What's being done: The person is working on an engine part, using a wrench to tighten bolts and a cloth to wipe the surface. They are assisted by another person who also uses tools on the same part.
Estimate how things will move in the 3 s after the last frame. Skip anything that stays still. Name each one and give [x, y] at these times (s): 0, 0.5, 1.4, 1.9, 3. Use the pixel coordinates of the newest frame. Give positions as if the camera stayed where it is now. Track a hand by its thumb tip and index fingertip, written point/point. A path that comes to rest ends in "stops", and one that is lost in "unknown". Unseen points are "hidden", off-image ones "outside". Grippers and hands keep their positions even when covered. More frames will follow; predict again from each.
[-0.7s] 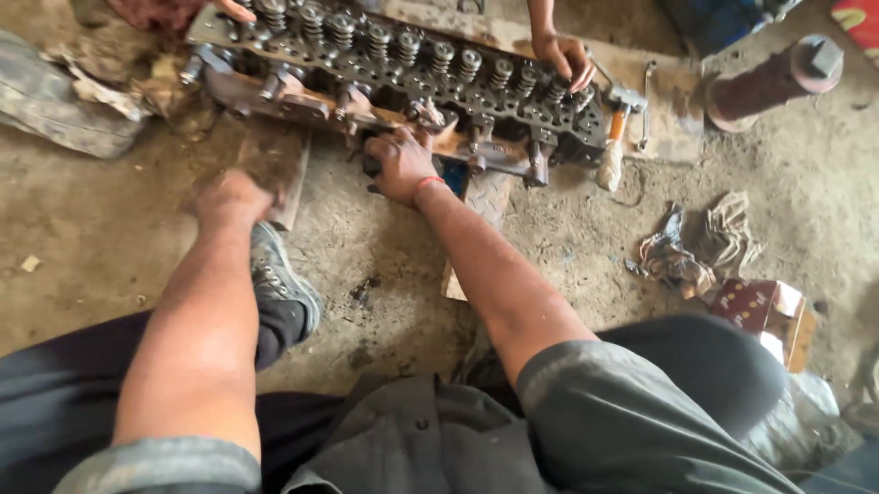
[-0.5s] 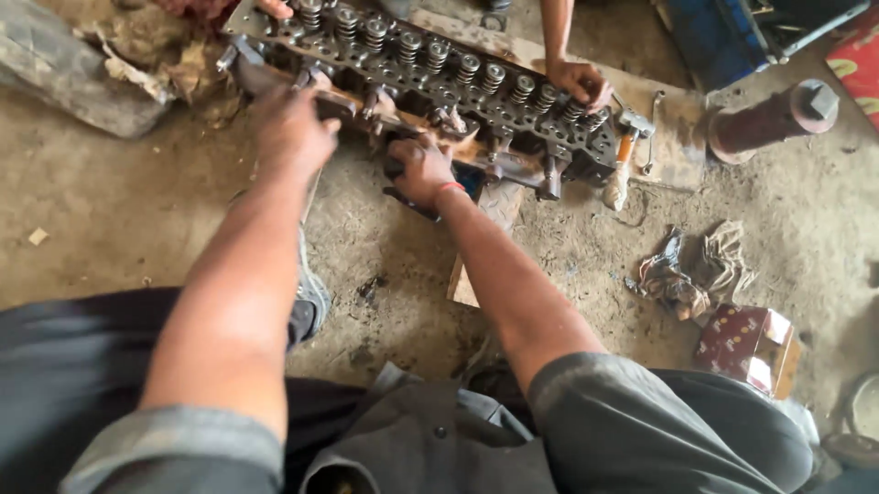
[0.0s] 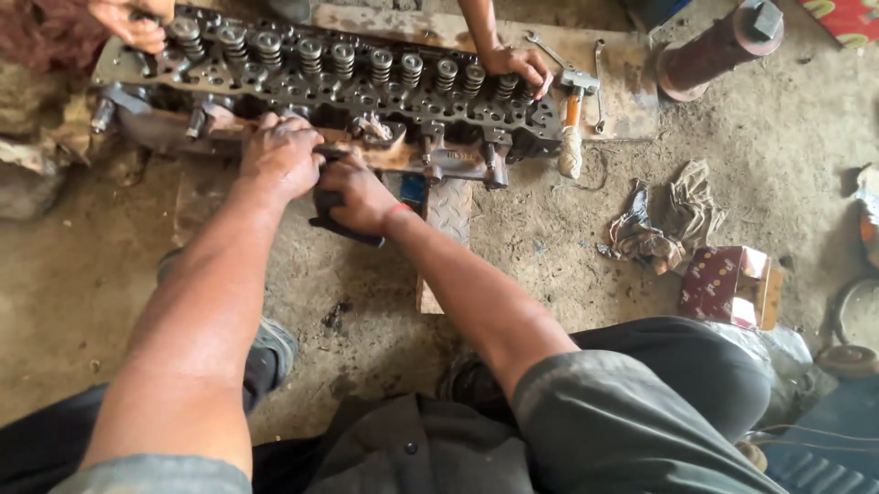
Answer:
engine cylinder head with valve springs and manifold: [332, 99] [326, 123] [317, 143] [321, 156] [365, 160]
dark cloth: [334, 217] [490, 184] [491, 213] [475, 239] [528, 254]
left hand: [327, 160]/[323, 141] [337, 193]/[328, 183] [353, 217]/[339, 210] [339, 219]/[326, 216] [358, 212]/[347, 196]
right hand: [326, 213]/[311, 189] [499, 157]/[503, 142] [472, 171]/[476, 178] [467, 204]/[478, 213] [506, 237]/[522, 219]

